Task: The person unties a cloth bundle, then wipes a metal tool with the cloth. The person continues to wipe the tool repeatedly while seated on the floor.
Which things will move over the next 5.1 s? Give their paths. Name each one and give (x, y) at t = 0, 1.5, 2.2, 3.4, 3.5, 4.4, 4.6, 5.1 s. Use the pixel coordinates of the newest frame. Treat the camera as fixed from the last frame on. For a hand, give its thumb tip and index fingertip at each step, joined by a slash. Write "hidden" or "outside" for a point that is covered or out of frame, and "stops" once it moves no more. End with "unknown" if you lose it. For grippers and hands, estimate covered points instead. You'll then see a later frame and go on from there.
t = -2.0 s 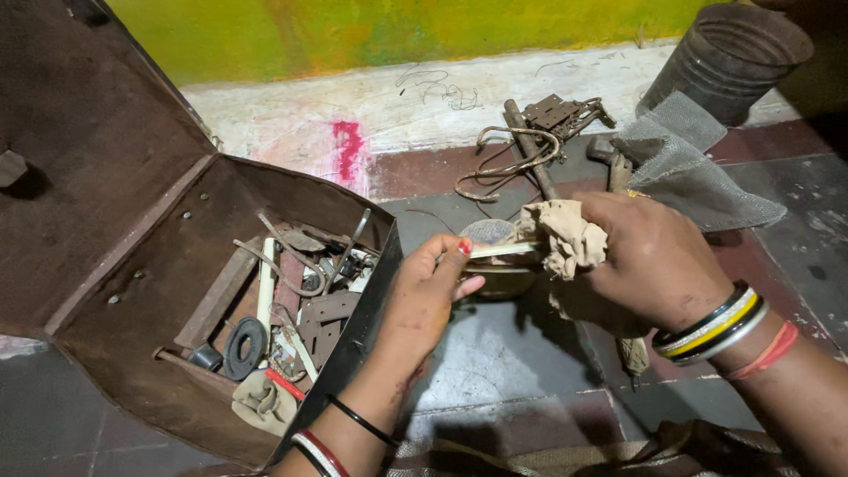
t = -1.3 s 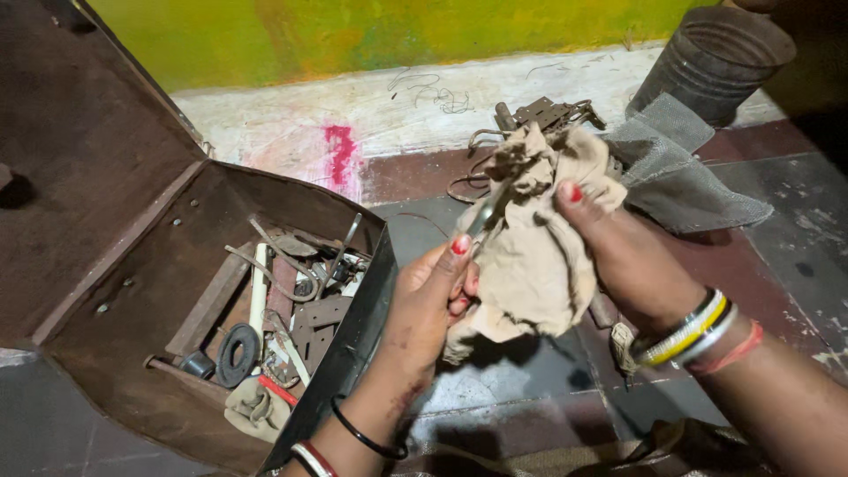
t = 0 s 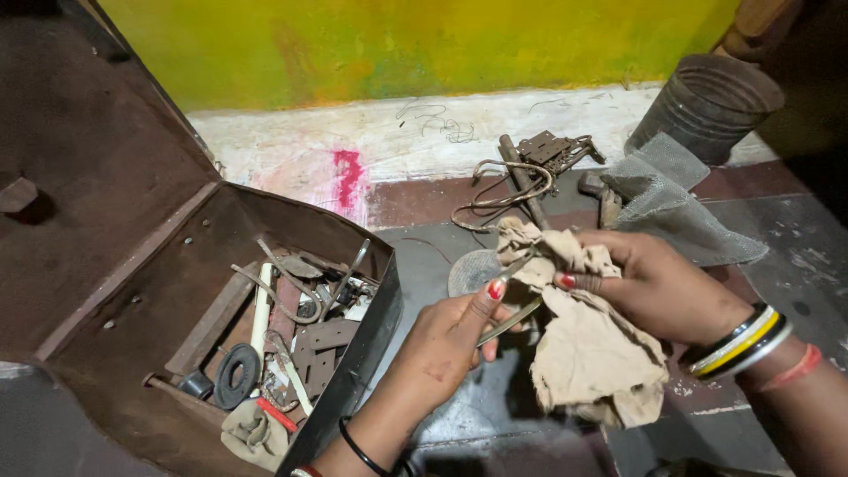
beige cloth rag: (590, 338) (602, 325) (587, 289) (635, 248) (641, 231) (621, 255) (584, 234) (489, 314)
shiny metal handles: (511, 297) (508, 293) (520, 295) (516, 279) (523, 279) (491, 289) (460, 267) (432, 257)
left hand: (496, 286)/(512, 328) (482, 306)/(495, 308) (510, 314)/(505, 307) (513, 317)/(503, 331) (522, 317)/(508, 321) (462, 339)/(475, 315) (483, 297)/(506, 270) (465, 276)/(479, 243)
right hand: (562, 284)/(546, 252) (583, 278)/(584, 248) (600, 237)/(597, 215) (662, 203)/(653, 184) (662, 205)/(652, 186) (641, 206)/(619, 189) (638, 198)/(597, 197) (525, 323)/(497, 258)

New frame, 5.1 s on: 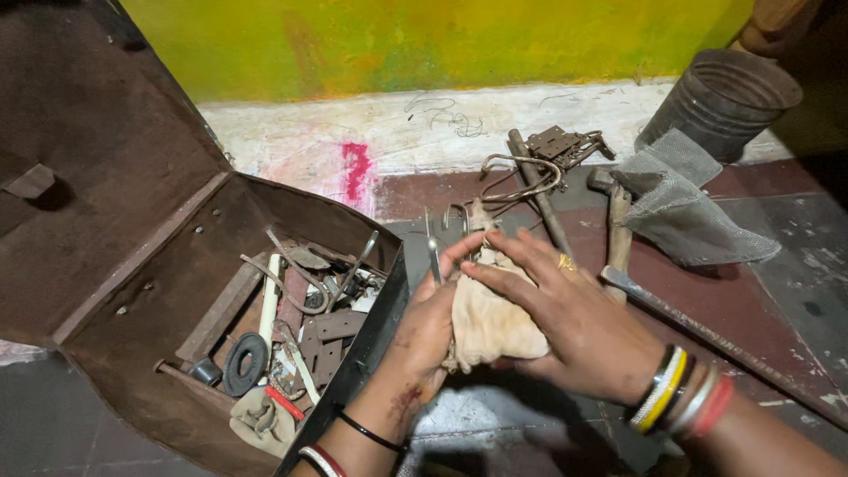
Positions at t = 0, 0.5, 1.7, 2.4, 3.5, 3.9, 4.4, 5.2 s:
beige cloth rag: (493, 313) (565, 267) (555, 265) (568, 246) (544, 314) (580, 218) (549, 285) (546, 300)
shiny metal handles: (436, 254) (494, 291) (501, 297) (510, 299) (517, 300) (516, 297) (507, 306) (507, 310)
left hand: (469, 274)/(482, 241) (503, 303)/(514, 302) (504, 311)/(503, 296) (515, 311)/(517, 308) (502, 306)/(500, 299) (511, 315)/(515, 308) (499, 324)/(516, 279) (506, 331)/(515, 298)
right hand: (529, 322)/(501, 256) (578, 234)/(543, 260) (568, 288)/(549, 245) (570, 280)/(552, 241) (547, 262)/(519, 252) (576, 275)/(539, 235) (575, 272)/(539, 229) (567, 283)/(531, 242)

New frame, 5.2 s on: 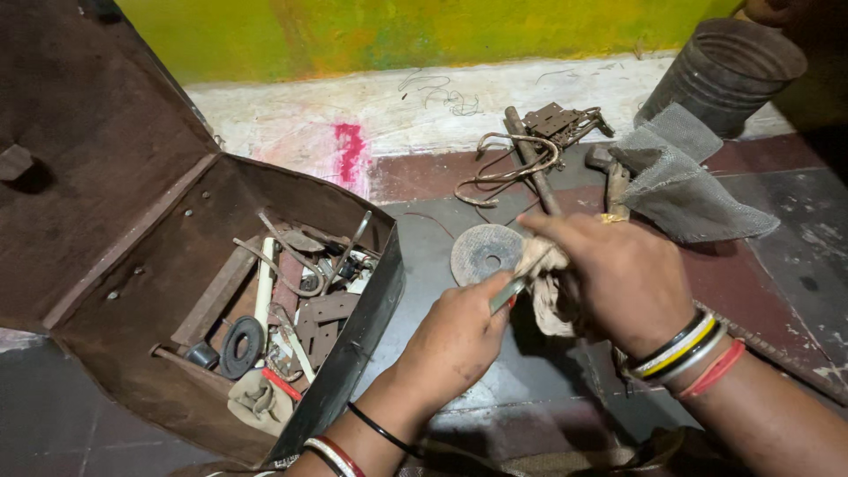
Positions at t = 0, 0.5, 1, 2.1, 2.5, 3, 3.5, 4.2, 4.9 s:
beige cloth rag: (547, 281) (541, 300) (579, 247) (552, 295) (555, 272) (550, 306) (553, 274) (557, 294) (558, 313)
shiny metal handles: (507, 291) (517, 278) (527, 271) (512, 274) (517, 278) (520, 270) (510, 273) (502, 256) (516, 270)
left hand: (506, 313)/(515, 279) (491, 283)/(493, 253) (529, 288)/(526, 268) (514, 293)/(513, 271) (515, 311)/(531, 307) (502, 303)/(515, 267) (517, 300)/(520, 308) (507, 289)/(514, 282) (508, 295)/(519, 259)
right hand: (569, 264)/(532, 222) (545, 250)/(514, 235) (606, 185)/(564, 192) (551, 234)/(543, 209) (554, 262)/(533, 227) (545, 231)/(530, 204) (550, 271)/(531, 244) (538, 248)/(560, 219) (552, 230)/(537, 220)

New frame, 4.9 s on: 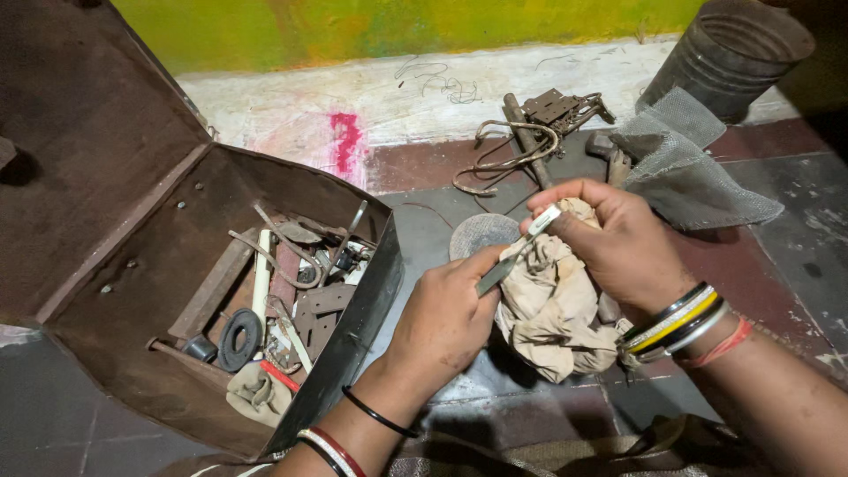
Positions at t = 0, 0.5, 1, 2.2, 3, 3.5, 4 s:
beige cloth rag: (554, 302) (552, 313) (558, 252) (555, 270) (547, 296) (543, 327) (569, 302)
shiny metal handles: (511, 258) (513, 252) (518, 268) (515, 263) (532, 251) (516, 249) (529, 270)
left hand: (503, 284)/(514, 247) (496, 274)/(502, 259) (503, 293)/(506, 271) (502, 285)/(509, 257) (518, 268)/(515, 257) (512, 255)/(510, 273) (503, 272)/(509, 268)
right hand: (547, 217)/(533, 208) (542, 217)/(525, 202) (556, 242)/(541, 214) (556, 239)/(541, 204) (540, 244)/(533, 227) (516, 264)/(518, 252) (556, 245)/(554, 227)

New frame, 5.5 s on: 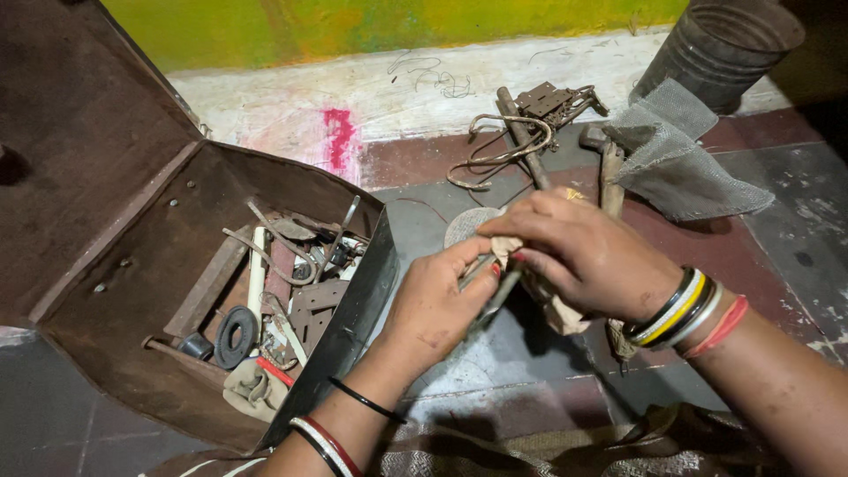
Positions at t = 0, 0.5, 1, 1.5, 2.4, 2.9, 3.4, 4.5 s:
beige cloth rag: (549, 294) (555, 286) (565, 282) (551, 276) (521, 379) (546, 348) (582, 297) (529, 302)
shiny metal handles: (490, 281) (502, 282) (522, 245) (527, 240) (519, 221) (512, 256) (498, 232) (492, 250)
left hand: (495, 272)/(496, 248) (469, 248)/(485, 231) (486, 244)/(491, 218) (513, 274)/(534, 269) (499, 254)/(518, 273) (502, 249)/(509, 283) (435, 207)/(456, 248) (471, 250)/(482, 275)
right hand: (516, 259)/(491, 222) (519, 256)/(508, 219) (552, 220)/(542, 204) (554, 214)/(552, 196) (500, 274)/(495, 285) (511, 264)/(517, 252) (561, 217)/(560, 210) (528, 222)/(532, 204)

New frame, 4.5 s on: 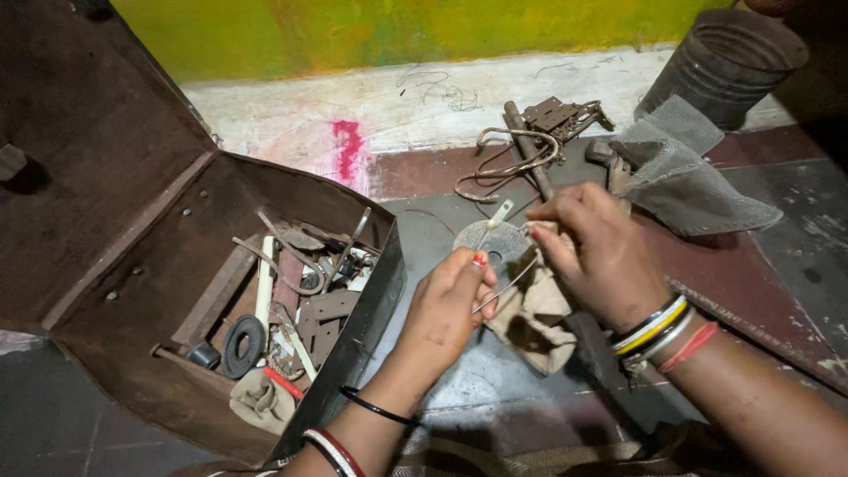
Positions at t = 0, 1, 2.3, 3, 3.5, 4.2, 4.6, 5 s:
beige cloth rag: (538, 311) (525, 283) (537, 264) (565, 298) (577, 301) (501, 313) (552, 263) (577, 287)
shiny metal handles: (501, 258) (496, 252) (512, 264) (530, 267) (532, 252) (527, 252) (524, 251) (540, 252)
left hand: (480, 258)/(490, 284) (476, 264)/(477, 250) (530, 274)/(531, 329) (528, 304)/(507, 307) (520, 289)/(499, 289) (482, 269)/(479, 282) (517, 283)/(508, 283) (523, 289)/(518, 280)
right hand: (537, 232)/(542, 214) (539, 254)/(530, 230) (543, 230)/(534, 201) (555, 224)/(539, 230) (554, 239)/(548, 251) (505, 290)/(472, 252) (567, 225)/(556, 195) (577, 215)/(555, 215)

